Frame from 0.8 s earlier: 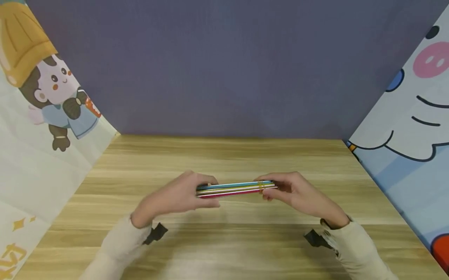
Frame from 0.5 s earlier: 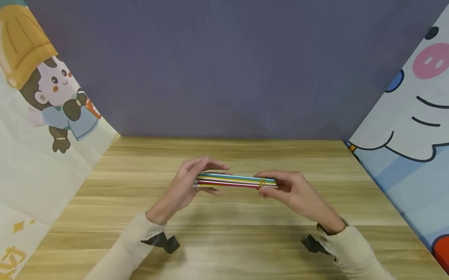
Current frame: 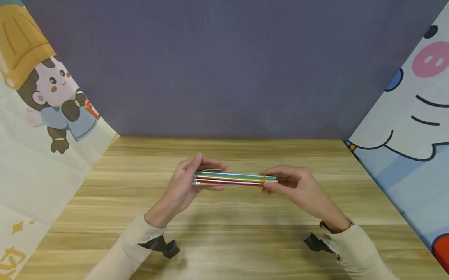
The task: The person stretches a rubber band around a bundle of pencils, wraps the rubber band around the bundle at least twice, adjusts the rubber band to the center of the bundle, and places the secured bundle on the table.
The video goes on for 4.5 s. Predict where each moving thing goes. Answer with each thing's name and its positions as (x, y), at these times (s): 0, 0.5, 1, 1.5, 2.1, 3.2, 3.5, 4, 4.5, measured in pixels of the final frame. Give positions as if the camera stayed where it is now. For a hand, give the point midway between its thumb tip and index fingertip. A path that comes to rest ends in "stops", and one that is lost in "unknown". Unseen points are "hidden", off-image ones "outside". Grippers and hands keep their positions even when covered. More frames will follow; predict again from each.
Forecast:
bundle of colored pencils: (236, 180) (234, 183) (238, 184) (243, 192) (241, 195) (240, 201) (241, 196) (241, 197) (238, 192)
yellow rubber band: (262, 180) (261, 184) (264, 183) (265, 193) (257, 195) (249, 196) (246, 197) (248, 197) (244, 192)
left hand: (211, 160) (212, 162) (217, 165) (222, 171) (223, 168) (229, 182) (225, 178) (229, 180) (229, 194)
right hand: (266, 181) (260, 185) (263, 189) (254, 196) (250, 199) (243, 206) (246, 203) (244, 201) (250, 198)

